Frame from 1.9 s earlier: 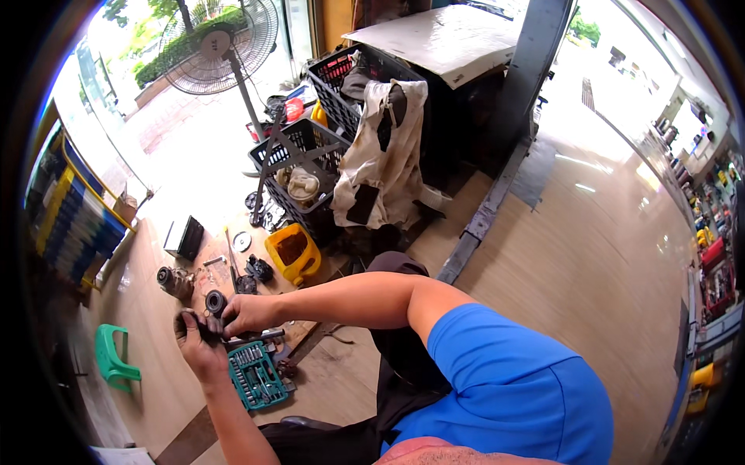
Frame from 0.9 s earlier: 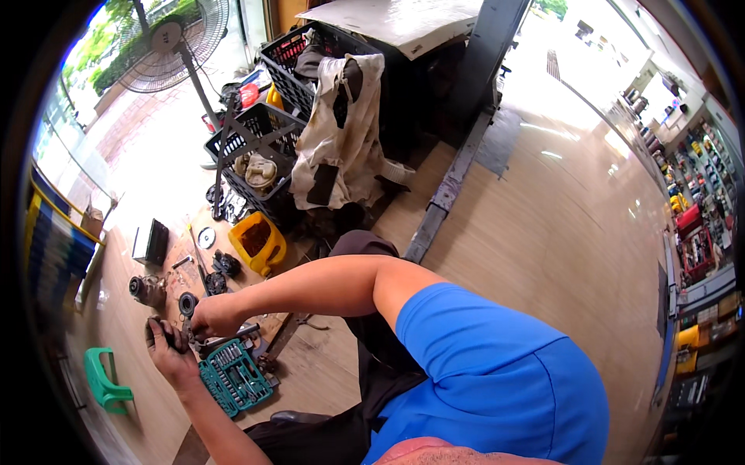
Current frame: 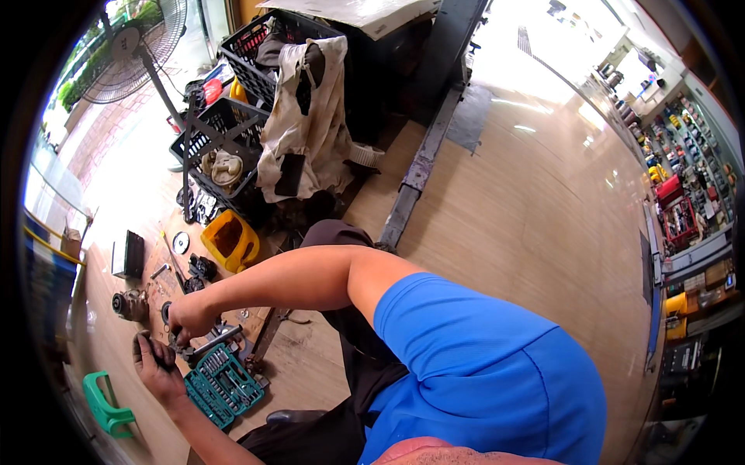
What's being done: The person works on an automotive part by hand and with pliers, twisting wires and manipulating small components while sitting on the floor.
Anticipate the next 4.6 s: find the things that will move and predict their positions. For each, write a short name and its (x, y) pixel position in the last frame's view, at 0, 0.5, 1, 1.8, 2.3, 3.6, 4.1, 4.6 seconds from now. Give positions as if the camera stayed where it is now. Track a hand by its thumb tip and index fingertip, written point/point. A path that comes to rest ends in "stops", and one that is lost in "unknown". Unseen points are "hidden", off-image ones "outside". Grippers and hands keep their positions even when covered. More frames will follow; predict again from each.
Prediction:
small dark automotive part: (162, 351) (170, 335) (176, 335) (171, 335) (166, 334) (181, 320) (171, 329) (170, 340)
left hand: (138, 337)/(146, 332) (175, 332)/(182, 334) (172, 326)/(179, 326) (160, 333)/(169, 329) (163, 336)/(167, 331) (181, 322)/(183, 320) (161, 325)/(166, 315) (147, 334)/(153, 319)
right hand: (182, 346)/(183, 338) (179, 332)/(185, 321) (169, 317)/(175, 310) (172, 314)/(178, 306) (172, 309)/(175, 300) (176, 310)/(182, 306) (172, 330)/(172, 334) (174, 337)/(180, 337)

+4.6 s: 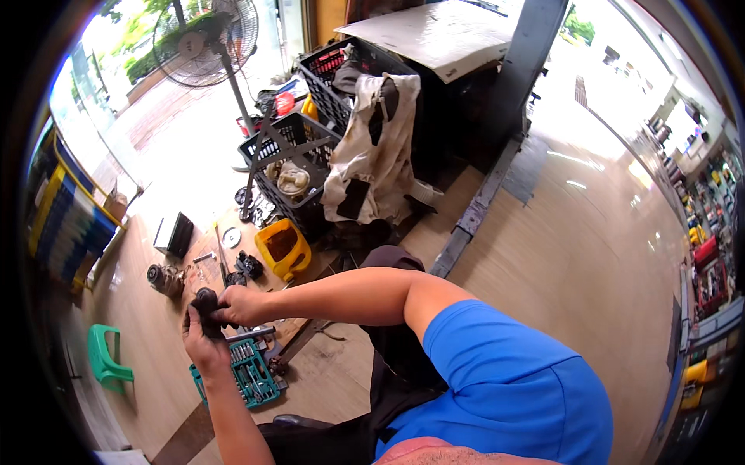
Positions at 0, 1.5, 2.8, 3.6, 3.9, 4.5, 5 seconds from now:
small dark automotive part: (209, 319) (224, 319) (203, 318) (198, 324) (195, 324) (203, 327) (203, 324)
left hand: (189, 307)/(198, 296) (230, 312)/(236, 315) (184, 307)/(194, 294) (174, 311)/(184, 317) (170, 310)/(181, 308) (174, 307)/(188, 323) (179, 307)/(192, 309)
right hand: (215, 317)/(220, 319) (238, 311)/(237, 307) (213, 320)/(211, 318) (217, 333)/(217, 329) (218, 327)/(221, 322) (223, 339)/(223, 330) (224, 331)/(225, 318)

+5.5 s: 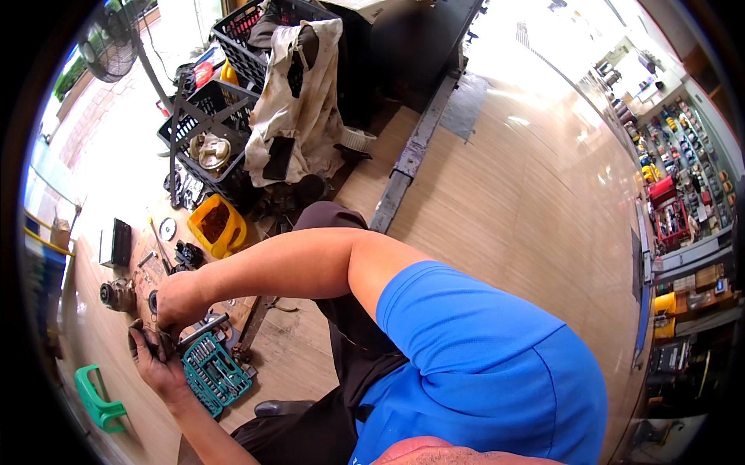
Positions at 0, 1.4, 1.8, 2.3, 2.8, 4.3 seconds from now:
small dark automotive part: (155, 339) (154, 317) (158, 320) (147, 327) (148, 344) (165, 322)
left hand: (132, 331)/(139, 320) (151, 318)/(152, 310) (157, 315)/(151, 305) (141, 329)/(135, 316) (126, 338)/(132, 329) (168, 319)/(167, 311)
right hand: (177, 341)/(174, 327) (160, 314)/(161, 313) (167, 321)/(170, 322) (172, 331)/(175, 330) (175, 339)/(176, 331) (168, 310)/(171, 304)

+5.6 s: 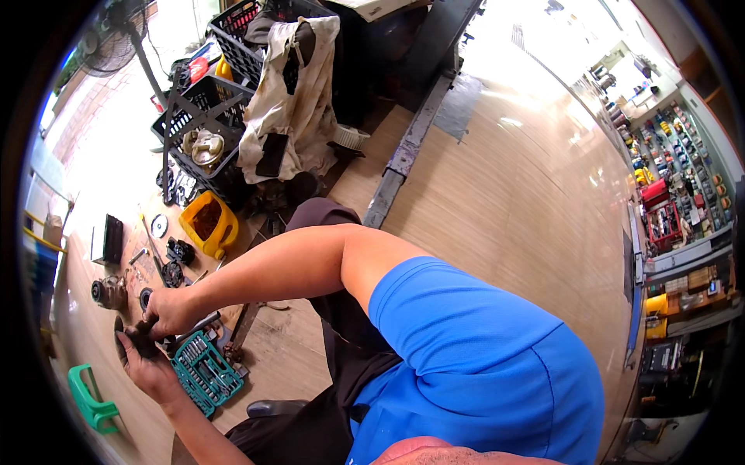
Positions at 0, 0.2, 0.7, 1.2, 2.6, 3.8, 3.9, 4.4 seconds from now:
small dark automotive part: (140, 338) (139, 340) (146, 347) (160, 332) (147, 325) (150, 313) (150, 312) (145, 327)
left hand: (117, 333)/(118, 316) (119, 337)/(119, 317) (128, 340)/(129, 320) (142, 324)/(153, 318) (147, 321)/(148, 316) (145, 315)/(142, 304) (145, 315)/(142, 304) (126, 329)/(128, 321)
right hand: (155, 339)/(154, 334) (157, 345)/(159, 337) (162, 345)/(155, 334) (186, 335)/(181, 327) (152, 321)/(152, 312) (158, 318)/(158, 319) (159, 319)/(160, 320) (153, 309)/(161, 310)

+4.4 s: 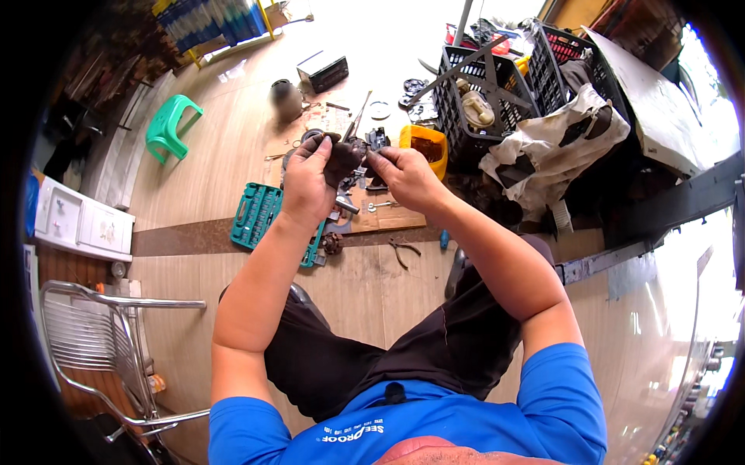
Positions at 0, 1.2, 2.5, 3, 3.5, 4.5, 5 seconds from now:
small dark automotive part: (343, 158) (361, 169) (334, 170) (328, 170) (335, 166) (322, 164) (321, 155)
left hand: (327, 139)/(336, 138) (356, 157)/(365, 156) (323, 148)/(337, 147) (313, 148)/(329, 146) (319, 147)/(342, 144) (311, 138)/(330, 142) (305, 137)/(327, 132)
right hand: (369, 159)/(369, 166) (359, 182)/(354, 174) (346, 184)/(349, 177) (341, 187)/(346, 176) (338, 174)/(337, 160) stops

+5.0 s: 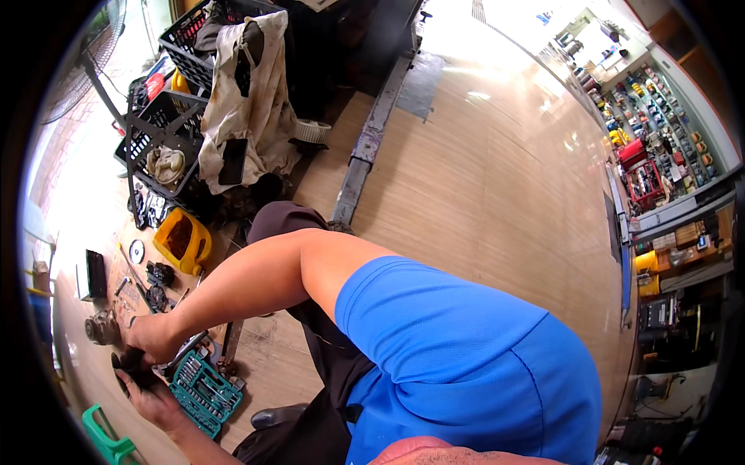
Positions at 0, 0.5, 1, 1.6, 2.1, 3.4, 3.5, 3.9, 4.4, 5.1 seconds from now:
small dark automotive part: (133, 367) (132, 370) (133, 381) (150, 356) (144, 344) (141, 369) (143, 370) (147, 354) (144, 344) (139, 362)
left hand: (117, 372)/(118, 350) (117, 374)/(118, 355) (111, 381)/(113, 370) (156, 361)/(155, 351) (149, 351)/(143, 340) (119, 367)/(122, 360) (120, 366)/(125, 361) (135, 354)/(144, 352) (150, 349)/(148, 341) (129, 361)/(125, 347)
right hand: (149, 367)/(143, 359) (149, 371)/(148, 361) (151, 380)/(147, 373) (159, 336)/(161, 335) (137, 335)/(141, 328) (163, 363)/(163, 359) (165, 365)/(164, 359) (154, 336)/(151, 323) (146, 340)/(149, 328) (141, 362)/(145, 357)

